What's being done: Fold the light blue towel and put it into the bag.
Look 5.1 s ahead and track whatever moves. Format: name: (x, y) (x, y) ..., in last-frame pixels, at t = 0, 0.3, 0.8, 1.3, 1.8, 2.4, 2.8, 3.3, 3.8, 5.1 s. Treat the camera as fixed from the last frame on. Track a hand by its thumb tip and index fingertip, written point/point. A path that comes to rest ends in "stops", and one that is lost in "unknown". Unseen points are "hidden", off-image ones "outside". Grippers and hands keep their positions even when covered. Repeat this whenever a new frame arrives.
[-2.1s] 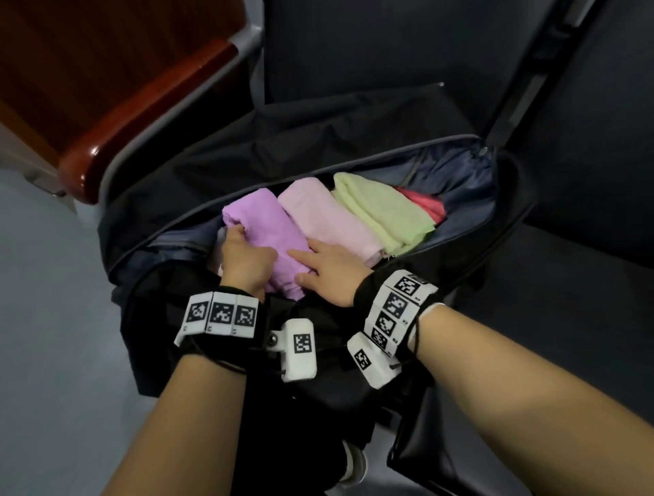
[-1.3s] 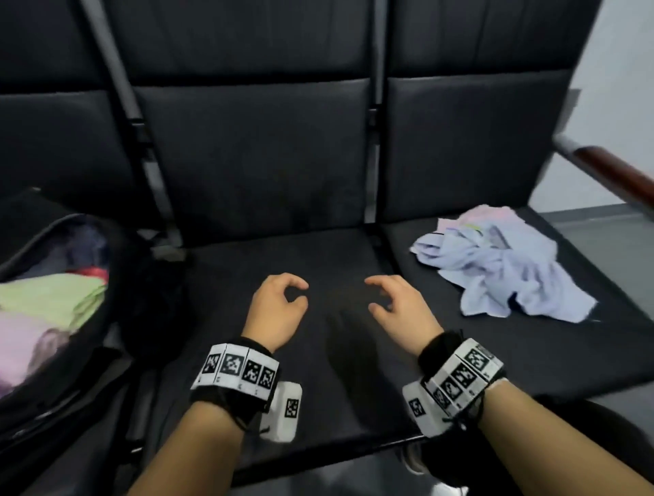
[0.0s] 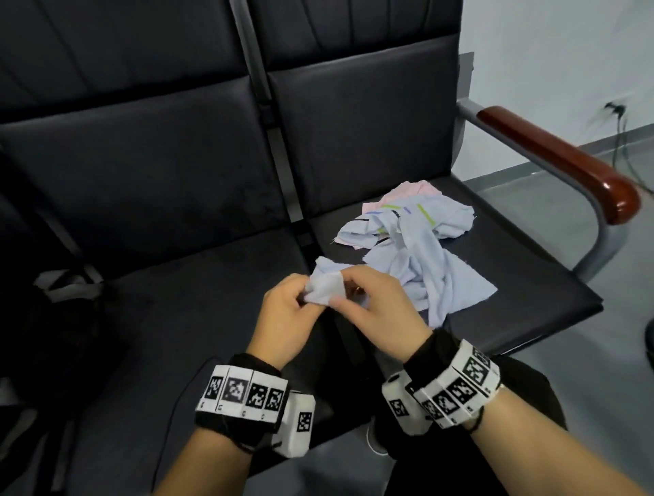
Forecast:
plain light blue towel: (424, 271) (343, 352) (204, 465) outside outside outside (30, 462) outside (89, 486) outside
left hand: (328, 298)/(322, 301) (246, 325)/(250, 328) (141, 402)/(145, 406) outside outside (80, 369)/(82, 388) outside outside (130, 361)/(142, 344) (105, 394)/(122, 377)
right hand: (332, 298)/(332, 289) (275, 332)/(273, 341) (175, 386)/(159, 396) (274, 327)/(263, 330) (175, 328)/(184, 338) (198, 361)/(189, 370) (270, 315)/(250, 308) (209, 300)/(226, 290) (203, 370)/(174, 335) (117, 398)/(136, 399)

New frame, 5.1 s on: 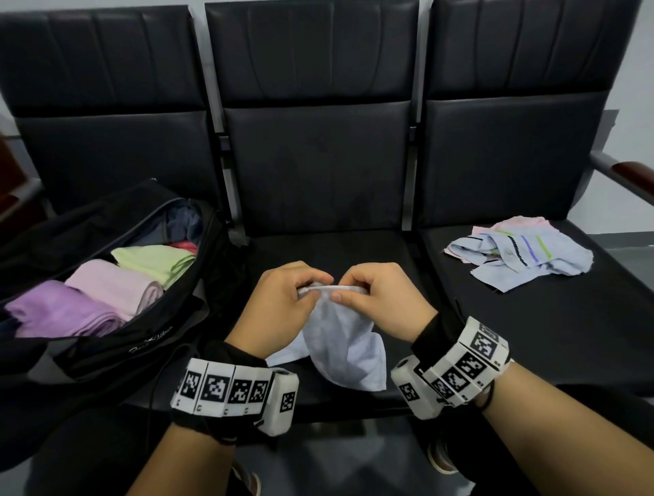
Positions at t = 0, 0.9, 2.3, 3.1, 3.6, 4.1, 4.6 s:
plain light blue towel: (337, 337) (300, 313) (328, 294) (330, 309) (337, 340) (339, 336) (352, 341)
left hand: (318, 290)/(333, 281) (223, 256)/(245, 236) (183, 210)/(191, 196) (224, 320)/(234, 309) (243, 311)/(250, 303) (256, 342)/(262, 329) (263, 347)/(271, 349)
right hand: (329, 294)/(339, 300) (393, 322)/(398, 323) (461, 166)/(465, 173) (425, 295)/(425, 301) (426, 300)/(427, 304) (413, 326)/(420, 328) (426, 324)/(432, 328)

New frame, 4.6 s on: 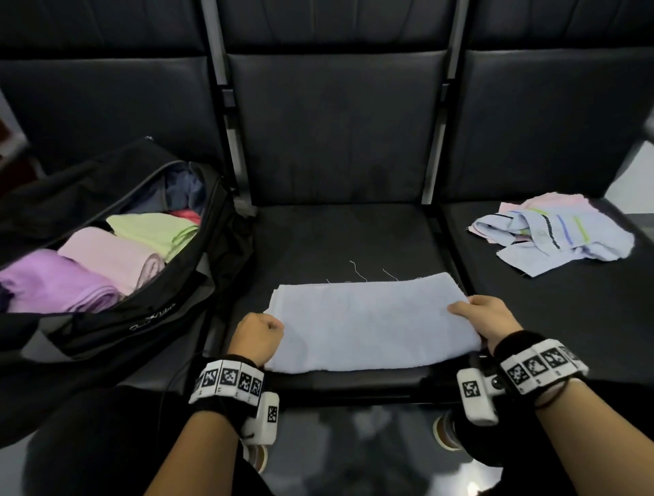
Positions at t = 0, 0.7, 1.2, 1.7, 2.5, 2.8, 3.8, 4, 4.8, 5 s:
plain light blue towel: (368, 324) (317, 327) (321, 326) (321, 325) (326, 320) (326, 317) (343, 334) (343, 338) (293, 317) (255, 293)
left hand: (272, 328)/(280, 329) (278, 308)/(285, 307) (276, 333)/(294, 312) (275, 332)/(288, 311) (306, 339)/(314, 344) (297, 342)/(312, 332) (303, 330)/(298, 326) (301, 334)/(298, 324) (303, 306)/(302, 269) (249, 274)/(237, 254)
right hand: (448, 309)/(455, 315) (311, 317)/(306, 292) (349, 336)/(335, 325) (352, 373)/(333, 354) (364, 367)/(340, 345) (370, 345)/(356, 339) (373, 327)/(375, 309) (373, 328)/(379, 324) (289, 288)/(282, 243) (269, 312)/(268, 277)

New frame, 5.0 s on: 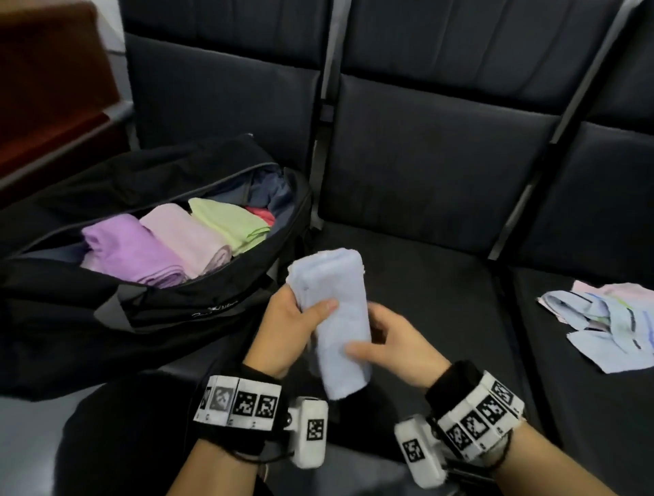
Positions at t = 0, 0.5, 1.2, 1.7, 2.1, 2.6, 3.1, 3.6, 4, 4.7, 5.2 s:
plain light blue towel: (335, 319) (254, 262) (128, 201) (101, 240) (97, 250) (70, 264) (90, 262) stops
striped light blue towel: (608, 327) (608, 327) (608, 327) (608, 327) (608, 327) (608, 327) (608, 327) (608, 327) (608, 327) (639, 331) outside
black duffel bag: (153, 256) (153, 256) (153, 256) (189, 251) (144, 240) (135, 238) (165, 248) (198, 246) stops
left hand: (339, 300)/(326, 274) (255, 262)/(234, 236) (3, 233)/outside outside outside outside outside (331, 249)/(334, 235) (527, 300)/(533, 297) (574, 324)/(585, 322) outside
right hand: (346, 343)/(348, 304) (263, 274)/(264, 266) (119, 188)/(129, 179) (92, 244)/(108, 231) (88, 248)/(97, 239) (81, 281)/(73, 244) (124, 263)/(110, 240) (417, 272)/(414, 251) (602, 351)/(596, 332) outside/(645, 331) outside

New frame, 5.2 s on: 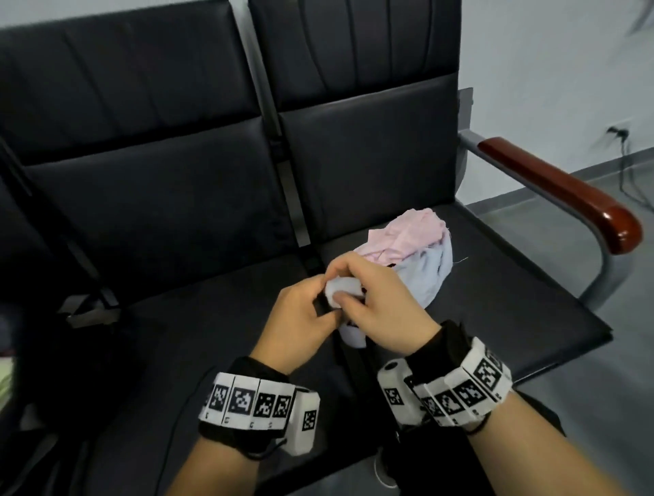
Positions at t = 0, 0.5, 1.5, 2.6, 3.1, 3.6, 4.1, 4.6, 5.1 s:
striped light blue towel: (414, 278) (328, 355) (101, 438) (228, 433) (184, 384) (204, 404) (161, 425) (143, 414) (215, 449)
crumpled pink towel: (405, 235) (405, 235) (405, 235) (405, 235) (363, 311) (358, 375) stops
left hand: (346, 309)/(352, 286) (219, 394)/(207, 389) outside (176, 411)/(174, 428) (97, 357)/(109, 357) (169, 367)/(180, 366) outside outside (179, 433)/(184, 407)
right hand: (341, 294)/(327, 281) (231, 384)/(223, 387) (252, 392)/(264, 392) (240, 387)/(231, 363) (381, 301)/(379, 289) (234, 369)/(223, 325) (227, 349)/(226, 348) (234, 362)/(234, 367) (169, 413)/(176, 420)

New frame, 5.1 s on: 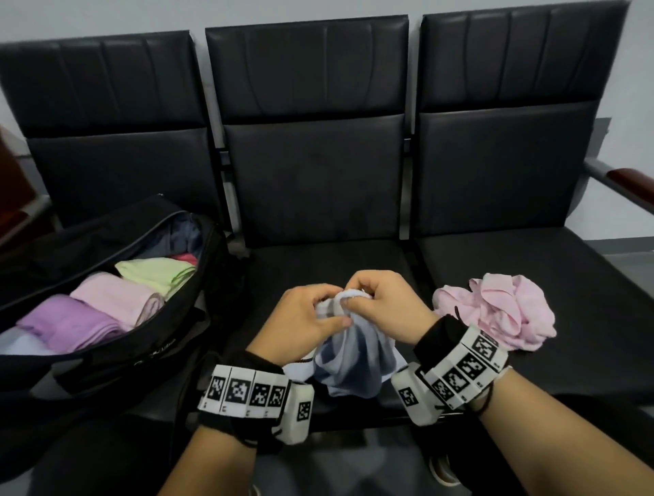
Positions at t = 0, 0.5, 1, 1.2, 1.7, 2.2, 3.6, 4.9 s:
striped light blue towel: (349, 353) (325, 331) (328, 319) (343, 321) (338, 345) (341, 350) (290, 282) (308, 222)
left hand: (348, 318)/(354, 300) (247, 268)/(257, 262) (236, 256)/(245, 249) (287, 259)/(291, 239) (307, 284)/(307, 273) (324, 291)/(337, 280) (161, 227)/(165, 214) (171, 196)/(175, 187)
right hand: (342, 302)/(349, 307) (379, 331)/(389, 334) (398, 267)/(398, 255) (394, 246)/(389, 247) (360, 300)/(352, 302) (326, 291)/(336, 295) (395, 235)/(391, 239) (436, 165)/(435, 165)

